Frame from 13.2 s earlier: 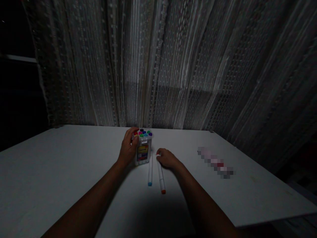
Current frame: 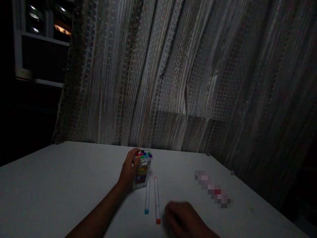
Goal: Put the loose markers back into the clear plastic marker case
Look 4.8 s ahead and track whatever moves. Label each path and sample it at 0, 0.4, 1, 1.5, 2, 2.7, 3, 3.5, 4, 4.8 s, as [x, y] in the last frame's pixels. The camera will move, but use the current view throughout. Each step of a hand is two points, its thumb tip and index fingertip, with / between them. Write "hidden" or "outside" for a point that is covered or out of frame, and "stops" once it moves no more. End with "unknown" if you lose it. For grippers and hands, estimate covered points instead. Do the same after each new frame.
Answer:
white marker with orange cap: [157, 200] [154, 194] [154, 199] [154, 196] stops
right hand: [163, 203]/[163, 204] [152, 174]/[153, 172] stops

